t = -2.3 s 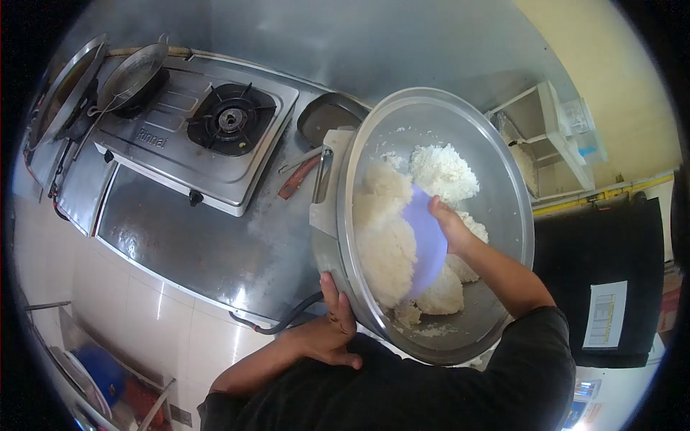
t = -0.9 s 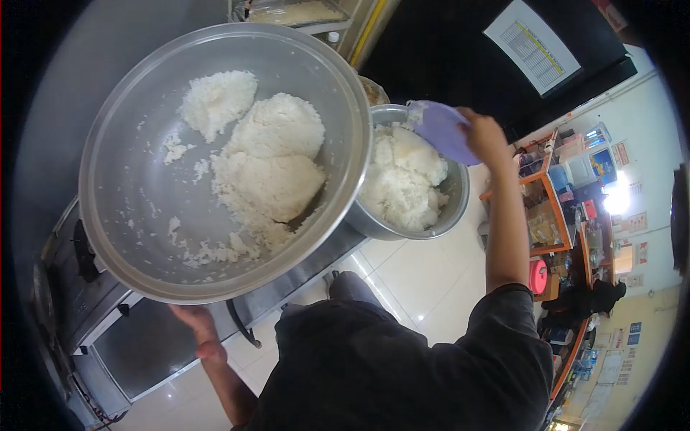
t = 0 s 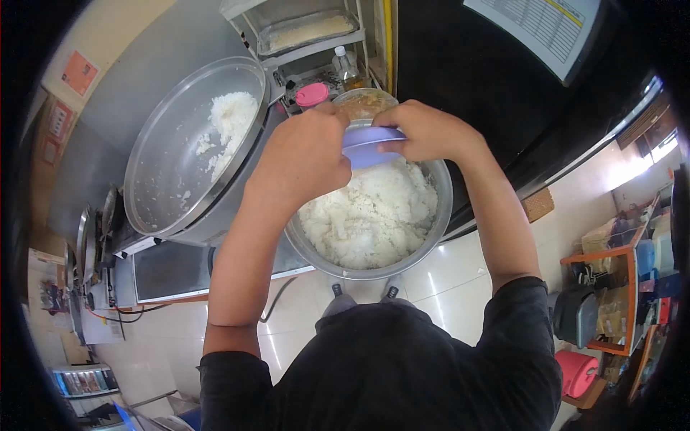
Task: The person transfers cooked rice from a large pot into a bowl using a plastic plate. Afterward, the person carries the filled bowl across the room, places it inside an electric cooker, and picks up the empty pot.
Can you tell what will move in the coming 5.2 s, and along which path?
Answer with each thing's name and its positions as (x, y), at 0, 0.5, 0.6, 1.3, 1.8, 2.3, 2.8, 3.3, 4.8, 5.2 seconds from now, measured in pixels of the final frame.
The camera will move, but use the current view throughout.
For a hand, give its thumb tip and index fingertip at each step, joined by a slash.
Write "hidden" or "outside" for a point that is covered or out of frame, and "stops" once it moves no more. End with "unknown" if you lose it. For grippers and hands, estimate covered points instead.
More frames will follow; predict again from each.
purple plastic plate: (369, 147) (390, 179) (388, 172) (358, 135) (371, 173) (380, 185) (161, 138) (219, 149) (203, 166) (220, 130)
left hand: (337, 153)/(340, 129) (373, 185)/(373, 178) (368, 181)/(367, 172) (333, 129)/(336, 123) (339, 166)/(346, 155) (153, 273)/(148, 252) (143, 280)/(142, 261) (133, 283)/(131, 257) (111, 295)/(113, 280) (104, 276)/(107, 256)
right hand: (397, 145)/(378, 132) (409, 174)/(391, 169) (412, 172)/(394, 166) (375, 129)/(364, 124) (388, 162)/(381, 155) (401, 173)/(387, 135) (151, 118)/(154, 103) (214, 133)/(213, 127) (187, 134)/(201, 154) (211, 80)/(215, 89)

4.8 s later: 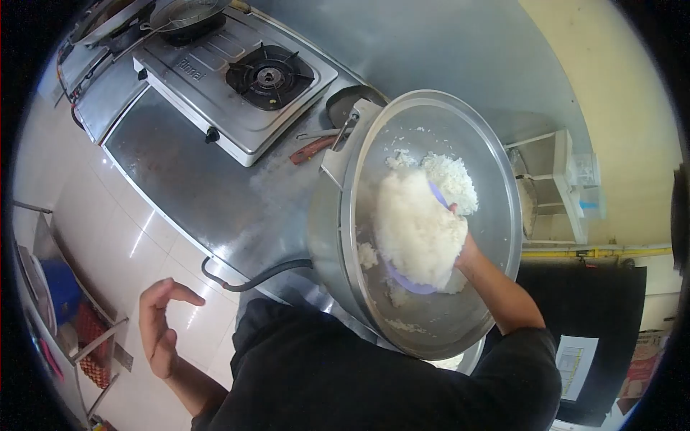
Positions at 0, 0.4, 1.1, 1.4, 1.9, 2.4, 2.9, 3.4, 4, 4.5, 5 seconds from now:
purple plastic plate: (423, 242) (485, 281) (468, 355) (485, 373) (468, 397) (499, 394) (482, 370) (478, 354) (486, 383) (462, 395) (529, 378)
left hand: (174, 336)/(171, 276) (222, 345)/(240, 278) (195, 402)/(222, 398) outside (461, 402)/(480, 390) (508, 389)/(519, 383) (489, 357)/(506, 351) (471, 352)/(478, 342) (494, 374)/(504, 370) (456, 398)/(475, 388) (405, 399)/(424, 387)
right hand: (455, 204)/(420, 211) (534, 276)/(519, 259) (452, 357)/(471, 349) (491, 378)/(505, 366) (465, 399)/(469, 390) (501, 394)/(501, 389) (487, 369)/(494, 359) (477, 352)/(483, 341) (497, 385)/(500, 375) (462, 398)/(468, 390) (529, 409)/(541, 406)

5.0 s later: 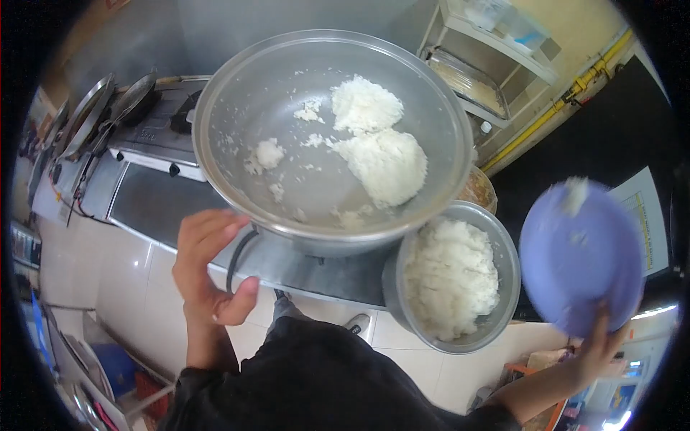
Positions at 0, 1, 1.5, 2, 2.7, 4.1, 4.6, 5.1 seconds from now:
purple plastic plate: (582, 256) (387, 137) (362, 137) (299, 149) (332, 123) hidden (554, 320) (499, 328)
left hand: (252, 275)/(233, 226) (134, 221)/(136, 204) (133, 207)/(138, 192) (130, 221)/(135, 208) (120, 227)/(124, 212) unknown
right hand: (608, 305)/(624, 293) (376, 97)/(391, 120) (363, 103)/(376, 113) (303, 122)/(303, 144) (344, 102)/(336, 134) unknown

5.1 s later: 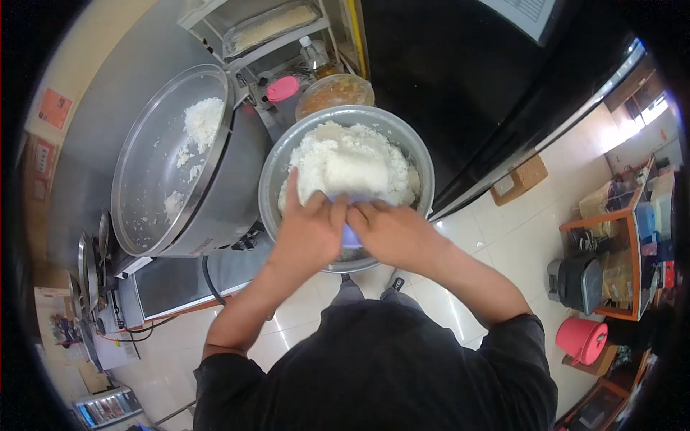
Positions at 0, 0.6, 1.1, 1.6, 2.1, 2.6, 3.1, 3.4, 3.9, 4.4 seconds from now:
purple plastic plate: (354, 224) (323, 181) (316, 148) (324, 124) (312, 153) (317, 159) (320, 167) (303, 141) (318, 99) (147, 134)
left hand: (335, 223)/(340, 197) (301, 188)/(309, 168) (289, 149)/(291, 138) (303, 119)/(303, 114) (291, 143)/(297, 134) (318, 165)/(322, 156) (312, 173)/(319, 156) (299, 140)/(309, 126) (211, 246)/(192, 208) (132, 315)/(126, 299)
right hand: (367, 231)/(358, 210) (341, 177)/(329, 170) (316, 135)/(306, 133) (325, 110)/(310, 106) (322, 141)/(316, 135) (306, 168)/(333, 173) (336, 182)/(341, 171) (333, 160)/(336, 144) (344, 73)/(352, 63) (163, 133)/(146, 146)

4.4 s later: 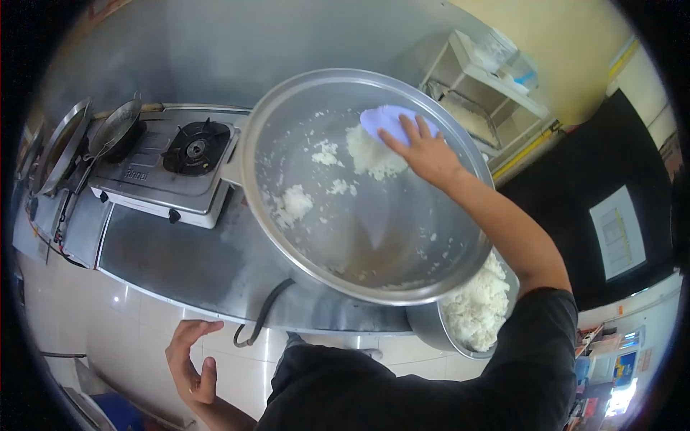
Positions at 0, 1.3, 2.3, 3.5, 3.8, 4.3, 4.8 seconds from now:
purple plastic plate: (397, 125) (317, 159) (332, 219) (481, 192) (548, 277) (503, 301) (540, 302)
left hand: (217, 361)/(208, 326) (187, 345)/(180, 312) (170, 346)/(163, 312) (147, 324)/(139, 273) (180, 285)/(190, 232) (325, 370)/(363, 320) (551, 332)/(565, 307)
right hand: (419, 151)/(382, 134) (345, 148)/(317, 135) (356, 224)/(345, 211) (511, 218)/(497, 195) (554, 304)/(555, 284) (492, 322)/(500, 294) (552, 312)/(552, 299)

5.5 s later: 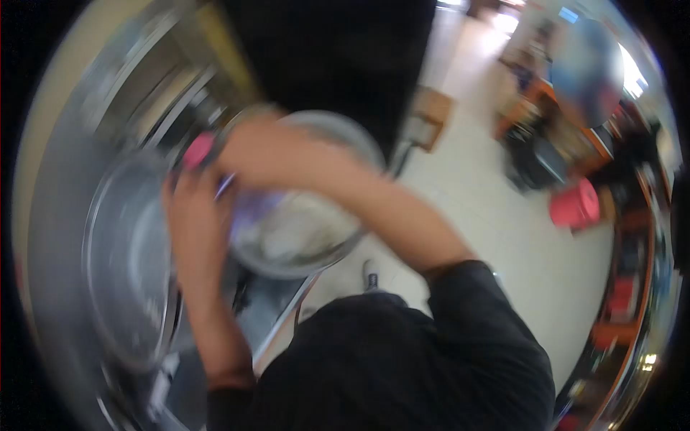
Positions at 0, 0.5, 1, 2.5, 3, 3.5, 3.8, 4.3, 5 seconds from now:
purple plastic plate: (248, 205) (287, 253) (253, 216) (165, 304) (120, 293) (242, 124) (263, 150) (321, 134) (116, 266)
left hand: (225, 191)/(219, 173) (261, 245)/(255, 224) (236, 216)/(228, 196) (164, 430)/(152, 418) outside (142, 411)/(127, 398) (157, 422)/(134, 403) outside/(165, 422) (226, 374)/(214, 360)
right hand: (237, 186)/(234, 181) (282, 239)/(271, 225) (256, 201)/(243, 194) (153, 296)/(149, 286) (117, 288)/(120, 277) (233, 170)/(240, 131) (297, 175)/(254, 145) (349, 136)/(321, 100) (109, 239)/(110, 225)

